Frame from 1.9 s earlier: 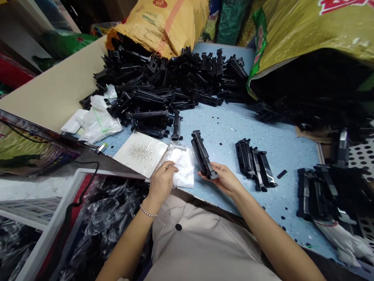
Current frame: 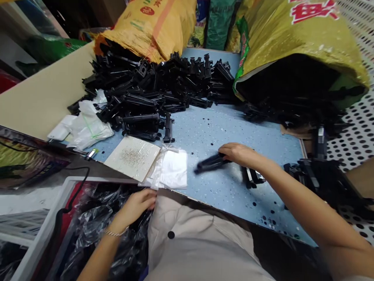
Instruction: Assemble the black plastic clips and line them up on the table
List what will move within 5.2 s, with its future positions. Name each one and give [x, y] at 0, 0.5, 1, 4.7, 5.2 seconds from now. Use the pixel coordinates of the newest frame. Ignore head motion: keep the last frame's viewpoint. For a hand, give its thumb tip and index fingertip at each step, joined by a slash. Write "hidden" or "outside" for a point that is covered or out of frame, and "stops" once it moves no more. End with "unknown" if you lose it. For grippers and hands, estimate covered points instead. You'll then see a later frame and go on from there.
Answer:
black plastic clip: [212, 163] [214, 157] [190, 146] hidden hidden
left hand: [159, 199]/[159, 200] [179, 167]/[176, 171] [172, 168]/[168, 168] [61, 138]/[57, 135] [40, 139]/[38, 134]
right hand: [224, 156]/[217, 156] [217, 167]/[211, 168] [192, 159]/[189, 160] unknown

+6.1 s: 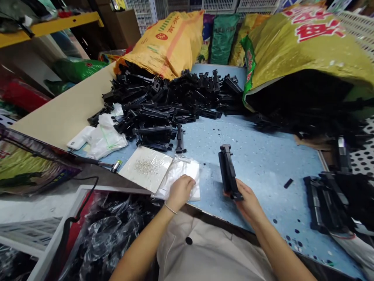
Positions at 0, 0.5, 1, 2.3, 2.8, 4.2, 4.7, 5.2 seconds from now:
black plastic clip: [229, 172] [207, 169] [212, 200] hidden hidden hidden hidden hidden
black plastic clip: [180, 138] [180, 138] [180, 138] [199, 139] [223, 183] [249, 201] stops
black plastic clip: hidden hidden hidden hidden hidden [219, 152] [215, 162] [215, 173]
left hand: [195, 184]/[195, 188] [186, 180]/[183, 183] [185, 188]/[192, 169] unknown
right hand: [232, 181]/[226, 183] [207, 178]/[207, 182] [219, 211]/[216, 215] [200, 147]/[196, 144] [234, 172]/[232, 167] [230, 152]/[225, 154] [224, 175]/[222, 177] [220, 167]/[220, 177]

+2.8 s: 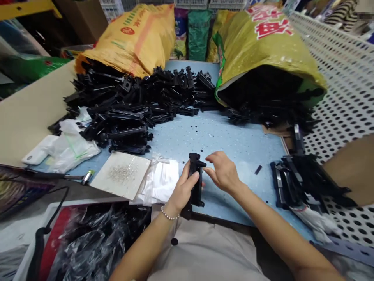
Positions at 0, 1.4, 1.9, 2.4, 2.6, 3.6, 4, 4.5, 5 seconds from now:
black plastic clip: [196, 180] [222, 193] stops
black plastic clip: hidden [192, 150] [188, 160] [191, 170] [192, 174] [207, 187] stops
black plastic clip: hidden hidden hidden hidden hidden [185, 142] [203, 141] [223, 142] [252, 143]
left hand: [199, 172]/[196, 162] [192, 141]/[193, 141] [186, 146]/[196, 151] unknown
right hand: [205, 168]/[205, 163] [204, 148]/[201, 150] [198, 172]/[198, 173] [194, 165]/[196, 174] [178, 129]/[177, 130] [192, 133]/[191, 132] [208, 159]/[207, 144] unknown

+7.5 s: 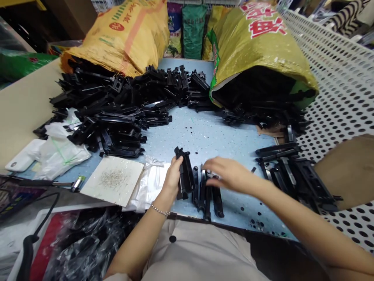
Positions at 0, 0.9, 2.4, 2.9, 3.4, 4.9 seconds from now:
black plastic clip: [203, 193] [206, 193] [215, 172] stops
black plastic clip: [185, 172] [193, 187] [201, 170] stops
black plastic clip: hidden hidden [189, 169] [178, 173] [187, 187] [186, 170]
left hand: [182, 157]/[183, 158] [189, 172]/[186, 161] [195, 177]/[183, 149] [177, 157]/[177, 149] [181, 178]/[181, 166] unknown
right hand: [211, 181]/[207, 170] [207, 172]/[205, 166] [197, 155]/[198, 159] [182, 194]/[185, 188] [196, 115]/[193, 109] [204, 184]/[203, 184]

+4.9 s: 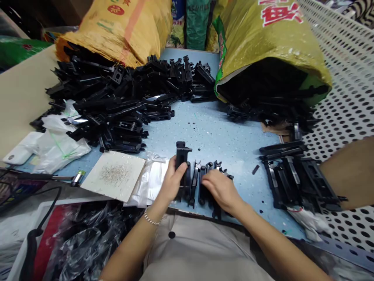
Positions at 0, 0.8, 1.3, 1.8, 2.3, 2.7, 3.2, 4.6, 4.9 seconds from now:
black plastic clip: [198, 184] [198, 184] [198, 184] [198, 184] [198, 184] [198, 184] [198, 184] [180, 197] [162, 188]
black plastic clip: hidden [180, 223] [193, 168] [167, 164] [175, 196] [139, 200] hidden hidden hidden
small clear plastic bag: hidden [158, 180] [158, 180] [158, 180] [156, 177] [138, 189] hidden hidden hidden
small clear plastic bag: hidden hidden hidden hidden hidden hidden [154, 185] [157, 178] [152, 184]
right hand: [208, 182]/[206, 181] [201, 213]/[189, 198] [195, 183]/[190, 178] [171, 174]/[170, 175] [187, 195]/[178, 213] [164, 224]/[158, 204] [181, 182]/[174, 180] [182, 197]/[177, 205] [166, 195]/[166, 195]

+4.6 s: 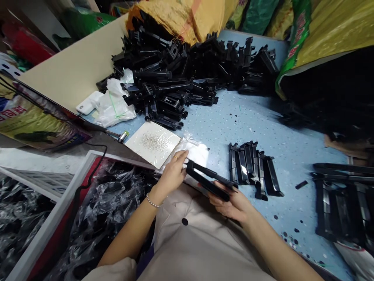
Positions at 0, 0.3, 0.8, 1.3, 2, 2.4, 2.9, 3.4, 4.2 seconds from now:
black plastic clip: [257, 169] [257, 169] [257, 169] [257, 169] [257, 169] [257, 169] [257, 169] [257, 169] [236, 139]
black plastic clip: [240, 163] [240, 163] [240, 163] [237, 165] [228, 151] [227, 169] [190, 163] hidden hidden
black plastic clip: [210, 180] [195, 167] [181, 167] hidden hidden hidden hidden hidden hidden
small clear plastic bag: [192, 156] [190, 158] [181, 159] hidden hidden hidden hidden hidden hidden
left hand: [181, 168]/[190, 153] [191, 190]/[205, 166] [191, 203]/[200, 188] [138, 185]/[138, 187] [198, 165]/[193, 170] [182, 166]/[191, 156] [201, 204]/[210, 186] [164, 193]/[167, 189] [200, 164]/[198, 166]
right hand: [217, 180]/[208, 186] [199, 174]/[197, 174] [188, 188]/[182, 178] [240, 167]/[241, 156] [227, 159]/[223, 160] [222, 175]/[216, 175] [199, 187]/[194, 180] [222, 174]/[216, 168] [236, 151]/[229, 149]

